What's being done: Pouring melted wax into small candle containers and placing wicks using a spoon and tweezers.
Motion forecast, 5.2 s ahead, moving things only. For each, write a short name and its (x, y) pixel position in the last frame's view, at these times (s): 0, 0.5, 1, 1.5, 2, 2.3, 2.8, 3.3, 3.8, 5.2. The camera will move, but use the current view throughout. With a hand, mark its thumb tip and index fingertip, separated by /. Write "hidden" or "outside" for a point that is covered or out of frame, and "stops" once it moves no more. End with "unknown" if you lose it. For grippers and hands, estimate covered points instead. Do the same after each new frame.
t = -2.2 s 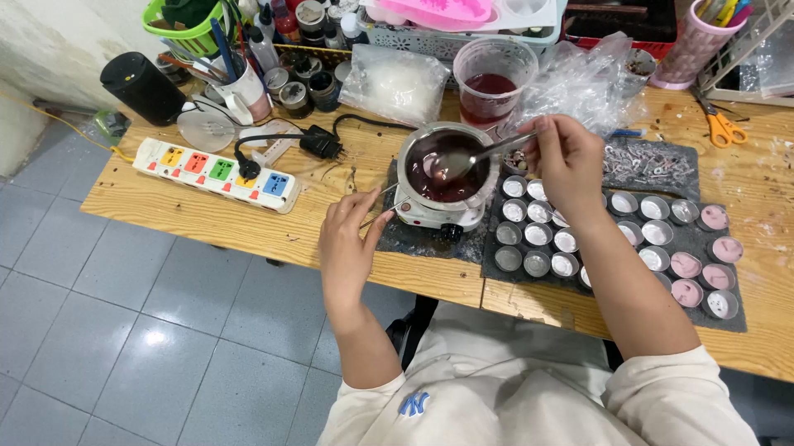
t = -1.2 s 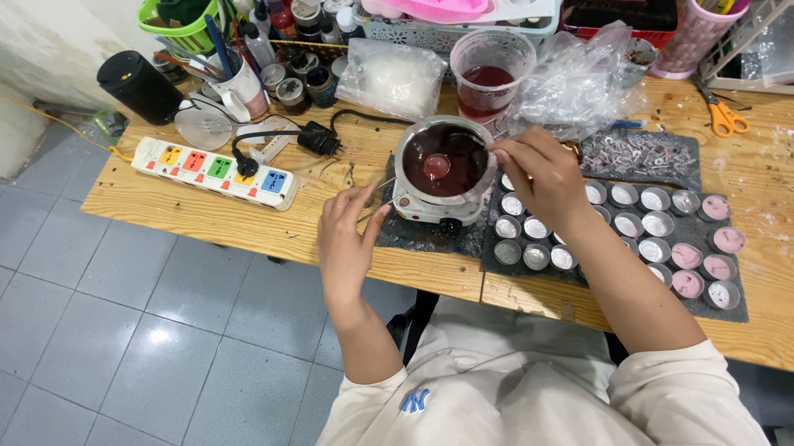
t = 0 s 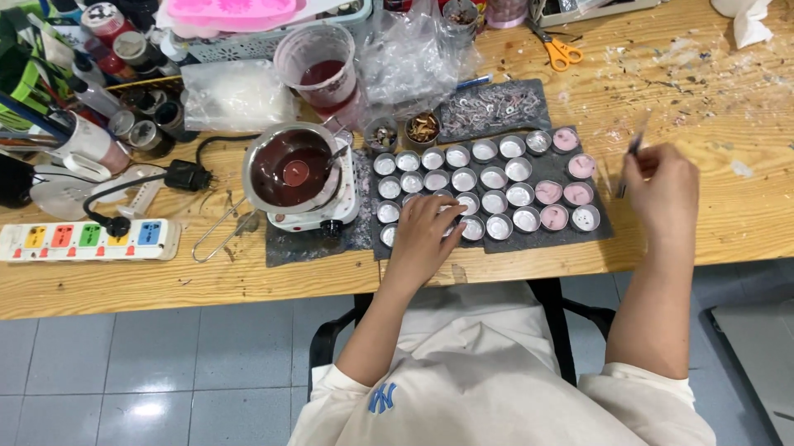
metal tweezers: (633, 154) (620, 156) (607, 159) stops
small metal tealight cup: (586, 218) (586, 218) (586, 218) (590, 211) (592, 209) (627, 190) (547, 164) stops
left hand: (463, 228)/(462, 209) (572, 196)/(562, 164) (558, 200)/(551, 169) (559, 228)/(563, 186) (559, 237)/(564, 222) (560, 239)/(565, 221) (566, 245)/(559, 209) (574, 219)/(553, 168) (544, 234)/(549, 187) (527, 251)/(525, 213)
right hand: (635, 154)/(642, 158) (571, 161)/(595, 155) (576, 175)/(596, 153) (584, 225)/(600, 202) (597, 222)/(600, 220) (628, 206)/(627, 203) (569, 185)/(557, 169) (578, 204)/(586, 170) (555, 233)/(562, 215) (544, 240)/(541, 228)

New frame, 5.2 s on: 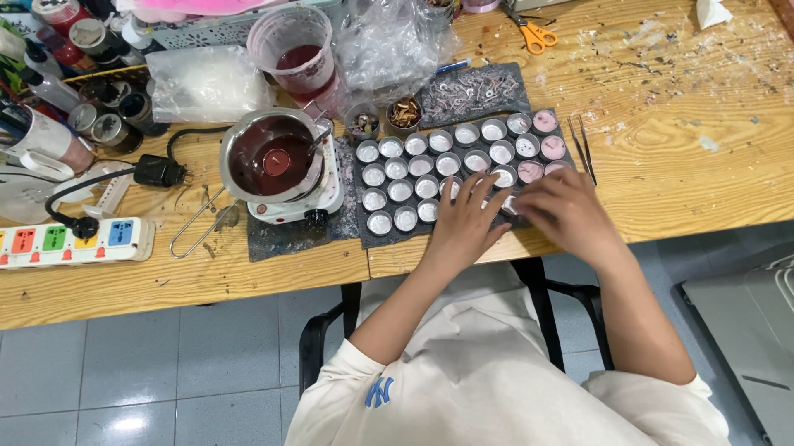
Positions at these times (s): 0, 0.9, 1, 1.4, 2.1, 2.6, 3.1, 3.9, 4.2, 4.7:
small metal tealight cup: (493, 129) (493, 129) (493, 129) (493, 129) (493, 129) (490, 129) (496, 100) (488, 128) (488, 128) hidden
left hand: (508, 229)/(504, 191) (515, 231)/(504, 206) (514, 232)/(504, 206) (528, 217)/(510, 183) (532, 218)/(512, 174) (533, 188)/(502, 167) (535, 186)/(502, 165) (523, 170)/(498, 135) (504, 158)/(489, 131) (471, 175)/(470, 165)
right hand: (524, 216)/(520, 204) (521, 190)/(513, 181) (522, 193)/(511, 186) (519, 166)/(507, 156) (525, 166)/(510, 159) (505, 141)/(498, 135) (507, 111)/(505, 103) (521, 134)/(522, 128) (523, 134)/(521, 128) (478, 142)/(471, 135)

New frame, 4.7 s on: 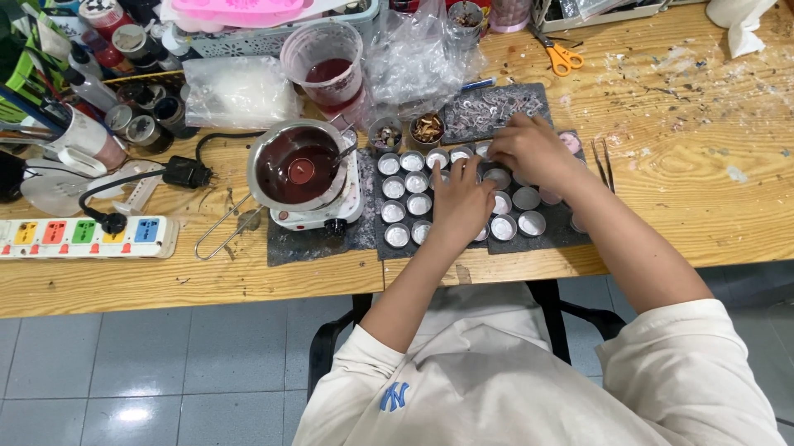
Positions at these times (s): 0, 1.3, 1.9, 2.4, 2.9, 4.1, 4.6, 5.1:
small metal tealight cup: (502, 227) (502, 227) (502, 227) hidden hidden (501, 236) (504, 236) (528, 214)
left hand: (491, 196)/(491, 186) (480, 195)/(479, 173) (492, 192)/(482, 177) (510, 223)/(503, 220) (510, 224)/(501, 220) (503, 255)/(492, 225) (499, 261)/(491, 228) (501, 263)/(489, 228)
right hand: (499, 163)/(493, 157) (508, 193)/(503, 187) (512, 194)/(507, 187) (511, 193)/(505, 186) (514, 175)/(508, 168) (508, 243)/(507, 235) (505, 255)/(507, 246) (536, 227)/(537, 222)

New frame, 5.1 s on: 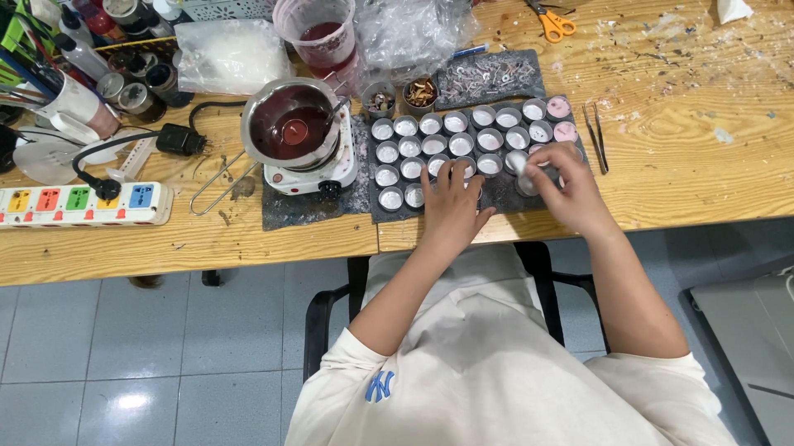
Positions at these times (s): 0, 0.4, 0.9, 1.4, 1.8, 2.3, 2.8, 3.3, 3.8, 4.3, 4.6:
small metal tealight cup: (489, 165) (489, 165) (489, 165) (487, 164) (488, 163) (488, 135) (489, 158) hidden hidden hidden hidden
small metal tealight cup: hidden hidden hidden hidden hidden hidden hidden (463, 188) (464, 186) (472, 174) (472, 171)
left hand: (492, 214)/(479, 179) (495, 211)/(488, 193) (498, 210)/(492, 191) (499, 211)/(490, 191) (501, 212)/(491, 190) (501, 212)/(489, 191) (507, 214)/(494, 192) (461, 207)/(453, 175) (462, 209)/(447, 169) (470, 204)/(462, 185) (488, 220)/(484, 200)
right hand: (525, 174)/(526, 168) (515, 200)/(513, 190) (512, 177)/(506, 167) (502, 171)/(497, 165) (500, 167)/(497, 161) (501, 145)/(500, 140) (508, 169)/(496, 164) (476, 201)/(472, 189) (478, 195)/(474, 191) (485, 181)/(483, 174) (484, 177)/(483, 171)

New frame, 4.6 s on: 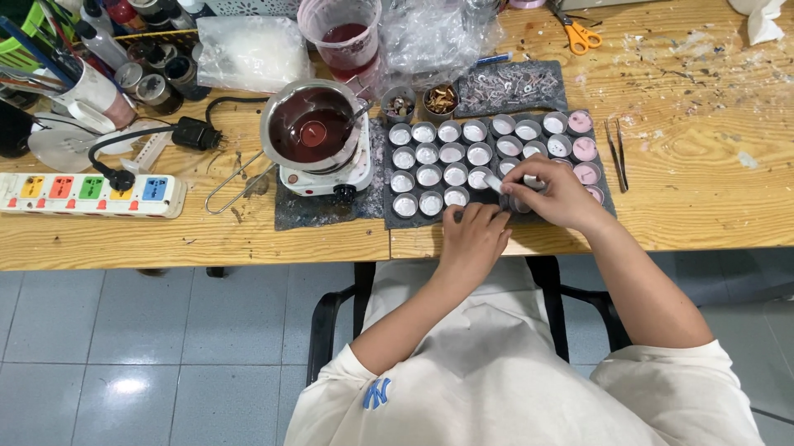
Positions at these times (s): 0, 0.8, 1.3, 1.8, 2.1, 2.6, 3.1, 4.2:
small metal tealight cup: (479, 177) (479, 177) (481, 178) (484, 166) (483, 160) hidden hidden hidden
small metal tealight cup: (479, 154) (479, 154) (479, 154) (479, 154) (480, 153) (481, 152) (485, 123) hidden
small metal tealight cup: (474, 130) (474, 130) (474, 130) (474, 130) (474, 130) (474, 130) (474, 130) (476, 110)
left hand: (508, 234)/(506, 214) (476, 213)/(474, 193) (495, 222)/(483, 207) (497, 222)/(483, 208) (496, 224)/(484, 205) (509, 212)/(490, 179) (511, 207)/(488, 180) (517, 178)/(485, 156)
right hand: (507, 191)/(507, 184) (503, 205)/(493, 195) (499, 189)/(491, 184) (498, 173)/(494, 165) (501, 169)/(494, 160) (503, 162)/(490, 151) (502, 133)/(495, 126) (490, 117)/(487, 109)

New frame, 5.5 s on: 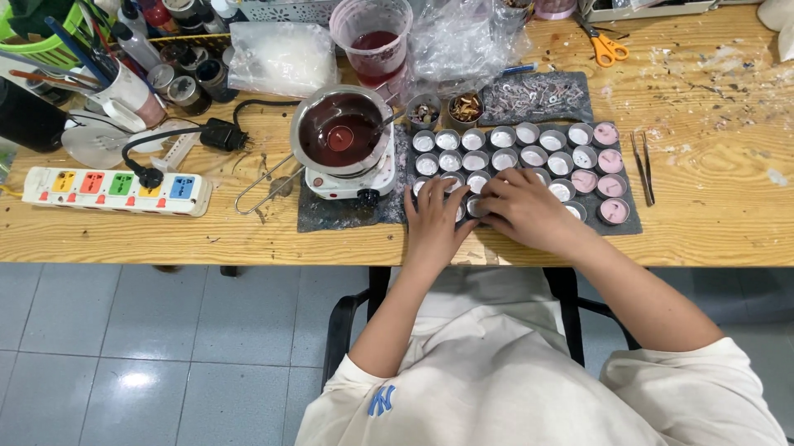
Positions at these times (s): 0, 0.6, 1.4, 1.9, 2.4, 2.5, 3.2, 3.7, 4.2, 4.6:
small metal tealight cup: (478, 182) (478, 182) (474, 183) (479, 162) (501, 193) (501, 192) (501, 186) stops
left hand: (473, 226)/(463, 189) (475, 226)/(467, 181) (488, 228)/(473, 216) (487, 230)/(472, 219) (499, 226)/(481, 183) (498, 228)/(482, 187) (486, 213)/(479, 185) (488, 208)/(477, 190) (490, 209)/(477, 185) (476, 181)/(467, 157)
right hand: (489, 225)/(483, 212) (494, 201)/(492, 194) (490, 194)/(483, 186) (495, 172)/(490, 167) (502, 197)/(494, 185) (507, 205)/(505, 191) (508, 201)/(505, 190) (481, 171)/(473, 165) (484, 176)/(477, 167) (496, 175)/(487, 168)

